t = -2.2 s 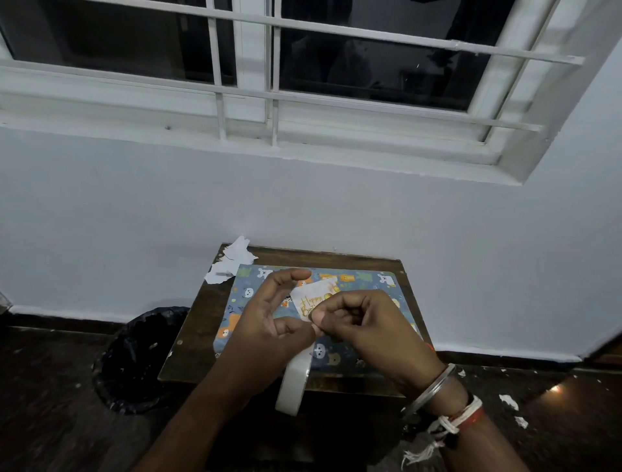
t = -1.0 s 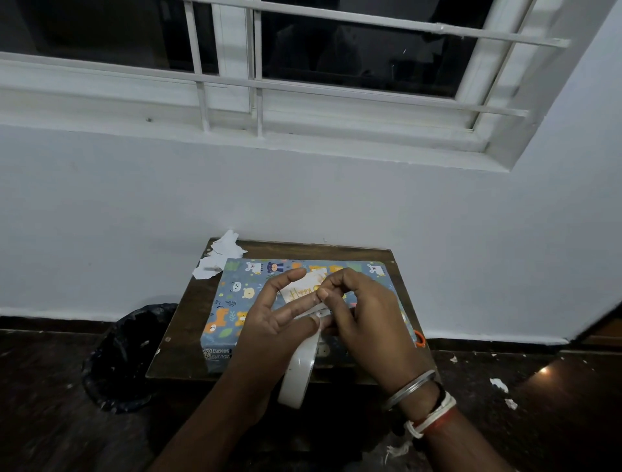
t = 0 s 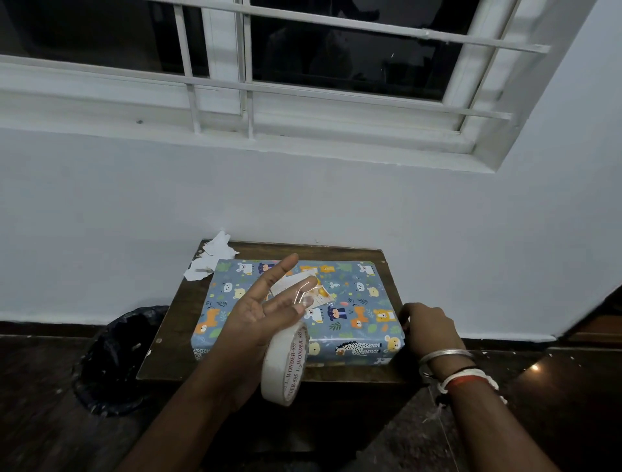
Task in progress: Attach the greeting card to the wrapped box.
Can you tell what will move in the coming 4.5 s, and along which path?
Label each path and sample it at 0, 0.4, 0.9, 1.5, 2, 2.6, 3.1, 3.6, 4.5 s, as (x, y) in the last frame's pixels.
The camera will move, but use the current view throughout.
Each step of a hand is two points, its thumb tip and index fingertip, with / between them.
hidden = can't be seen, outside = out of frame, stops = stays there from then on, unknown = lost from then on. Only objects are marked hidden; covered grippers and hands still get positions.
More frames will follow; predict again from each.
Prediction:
roll of clear tape: (285, 364) (272, 367) (275, 372) (283, 382) (282, 383) (283, 385) (283, 387) (285, 390) (270, 379)
orange-handled scissors: (418, 299) (422, 289) (344, 334) (341, 350) (346, 348) (345, 349) (344, 350) (344, 352) (344, 338)
left hand: (311, 312)/(303, 260) (298, 310)/(305, 268) (299, 317)/(313, 292) (309, 332)/(322, 302) (311, 334)/(325, 304) (311, 335)/(326, 302) (310, 337)/(326, 301) (315, 341)/(327, 316) (298, 328)/(309, 279)
right hand: (407, 325)/(403, 321) (413, 299)/(429, 299) (340, 348)/(348, 360) (338, 367)/(339, 371) (343, 368)/(344, 370) (342, 367)/(347, 371) (342, 368)/(343, 371) (343, 371)/(343, 372) (342, 368)/(344, 333)

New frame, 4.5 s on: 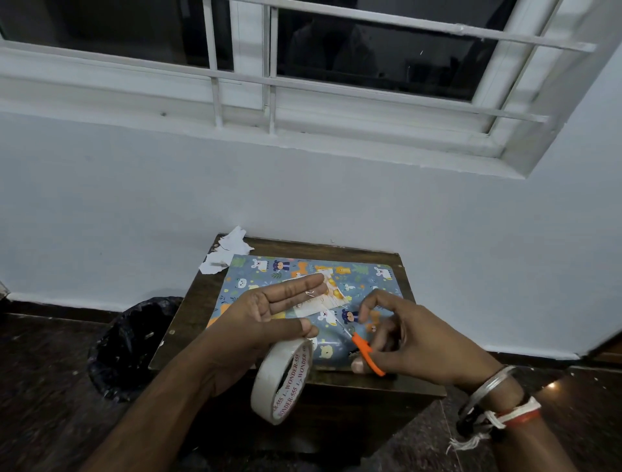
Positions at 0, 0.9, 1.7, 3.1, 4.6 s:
roll of clear tape: (282, 381) (283, 368) (297, 367) (314, 363) (325, 360)
orange-handled scissors: (360, 344) (372, 313) hidden hidden hidden
left hand: (313, 329)/(326, 280) (312, 316)/(300, 240) (326, 319)/(312, 235) (335, 316)/(305, 258) (328, 306)/(314, 246)
right hand: (356, 374)/(360, 338) (383, 309)/(373, 303) (324, 269)/(340, 251) (325, 268)/(348, 250) (324, 293)/(325, 307)

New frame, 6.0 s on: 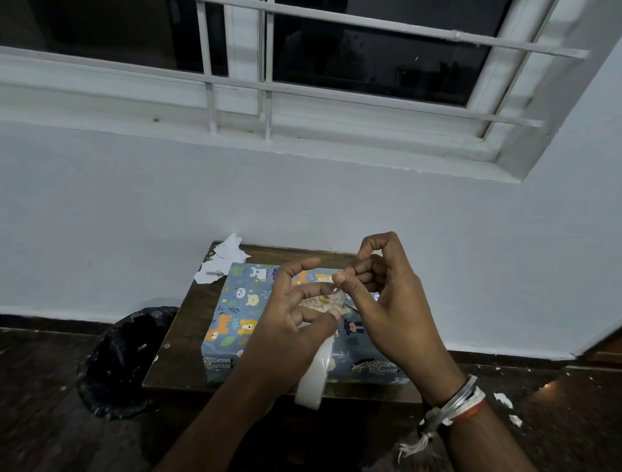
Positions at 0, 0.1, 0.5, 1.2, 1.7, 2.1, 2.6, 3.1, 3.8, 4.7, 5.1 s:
roll of clear tape: (315, 373) (312, 370) (307, 376) (295, 372) (300, 367) (301, 366) (294, 379) (292, 383) (295, 391) (280, 385) (277, 382)
orange-handled scissors: (352, 308) (352, 308) (352, 308) (378, 323) (394, 335) (398, 322) (370, 353) (374, 357) (363, 354) (389, 322) hidden
box wrapped in blue animal-print paper: (308, 319) (308, 319) (308, 319) (308, 319) (329, 328) stops
left hand: (339, 315)/(321, 267) (335, 316)/(316, 263) (335, 321)/(320, 269) (322, 322)/(331, 276) (318, 315)/(330, 285) (320, 313)/(328, 277) (330, 324)/(334, 288) (324, 327)/(337, 296) (330, 336)/(346, 301) (316, 329)/(313, 250) (311, 327)/(304, 245)
right hand: (337, 275)/(358, 258) (335, 276)/(356, 258) (348, 276)/(377, 262) (379, 332)/(384, 313) (391, 337)/(401, 325) (395, 346)/(404, 334) (366, 373)/(371, 377) (373, 379)/(377, 384) (365, 376)/(366, 379) (404, 314)/(398, 316) (322, 265)/(323, 267)

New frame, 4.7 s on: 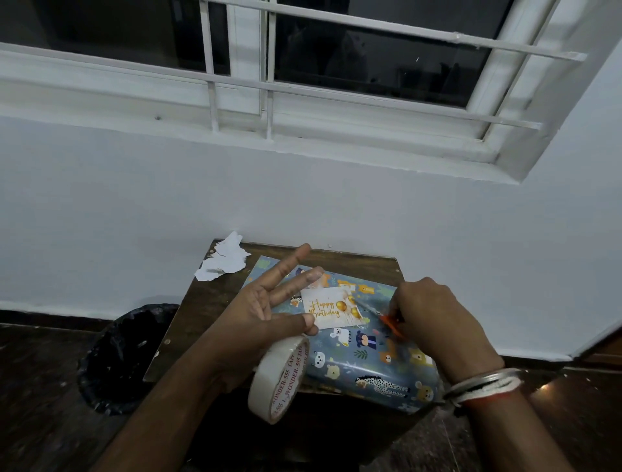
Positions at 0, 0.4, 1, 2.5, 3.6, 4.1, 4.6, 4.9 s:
roll of clear tape: (279, 380) (276, 377) (269, 373) (304, 370) (297, 361) (287, 367) (284, 364) (279, 362)
orange-handled scissors: (387, 320) hidden hidden hidden hidden (377, 320) (397, 303) (365, 318)
left hand: (315, 326)/(313, 248) (310, 323)/(304, 243) (304, 327)/(277, 243) (319, 319)/(313, 248) (309, 309)/(307, 263) (315, 317)/(310, 261) (312, 313)/(326, 281) (312, 323)/(325, 286)
right hand: (402, 312)/(396, 314) (322, 262)/(322, 264) (306, 272)/(330, 252) (310, 300)/(310, 306) (320, 279)/(315, 281) (366, 294)/(377, 292) (394, 318)/(401, 304) (354, 339)/(357, 350)

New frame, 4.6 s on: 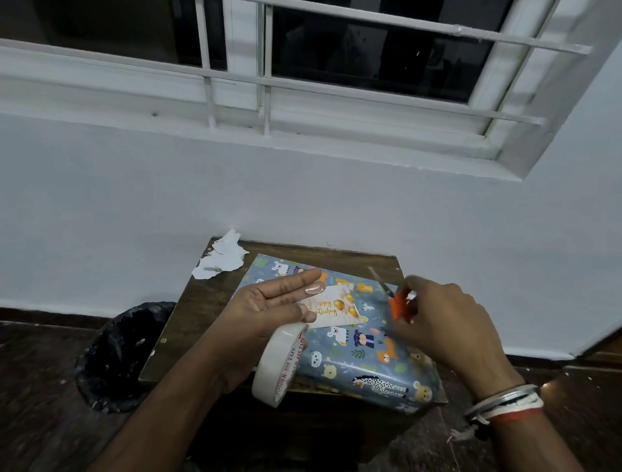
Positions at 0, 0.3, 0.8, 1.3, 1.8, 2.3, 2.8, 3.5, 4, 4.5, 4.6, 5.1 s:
roll of clear tape: (280, 364) (274, 362) (275, 372) (275, 376) (276, 384) (263, 369) (258, 371) (274, 355) (276, 352) (271, 366) (262, 366) (253, 373)
orange-handled scissors: (396, 303) (362, 318) (347, 339) (349, 341) (347, 349) (350, 346) (369, 304) (368, 311) stops
left hand: (308, 312)/(323, 280) (308, 323)/(322, 285) (312, 331)/(326, 297) (313, 332)/(331, 297) (316, 343)/(334, 296) (301, 328)/(312, 274) (299, 334)/(305, 289) (304, 310)/(298, 262) (306, 310)/(297, 258) (306, 324)/(299, 267) (300, 327)/(295, 269) (283, 326)/(284, 280)
right hand: (393, 318)/(400, 303) (351, 339)/(354, 351) (343, 353)/(346, 371) (346, 360)/(349, 369) (343, 377)/(345, 379) (350, 378)/(358, 347) (359, 328)/(383, 313) (379, 306)/(377, 307) (319, 291)/(315, 300) (340, 278)/(339, 284) (333, 289)/(330, 295) (321, 324)/(323, 326)

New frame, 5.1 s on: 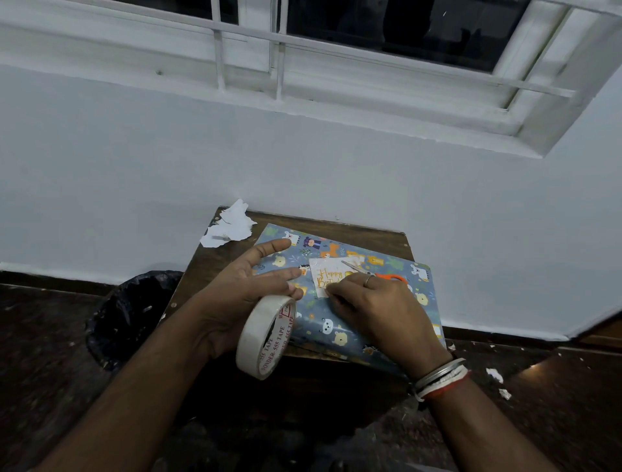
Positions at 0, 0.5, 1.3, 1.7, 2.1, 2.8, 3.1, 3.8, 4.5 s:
roll of clear tape: (266, 337) (266, 337) (304, 337) (308, 332) (316, 338) (308, 347) (305, 343) (293, 346) (293, 353)
orange-handled scissors: (381, 277) (381, 277) (381, 277) (381, 277) (381, 277) (381, 277) (385, 282) (382, 308) (373, 317)
left hand: (297, 293)/(298, 247) (294, 290)/(294, 247) (333, 294)/(329, 245) (331, 291)/(332, 248) (328, 290)/(327, 244) (335, 291)/(339, 245) (332, 289)/(344, 250) (324, 292)/(338, 260) (331, 304)/(348, 274)
right hand: (333, 293)/(334, 295) (324, 302)/(318, 306) (329, 274)/(326, 278) (340, 259)/(338, 264) (344, 258)/(341, 259) (385, 277)/(389, 272) (389, 285)/(386, 274) (374, 323)/(370, 340) (367, 338)/(368, 346)

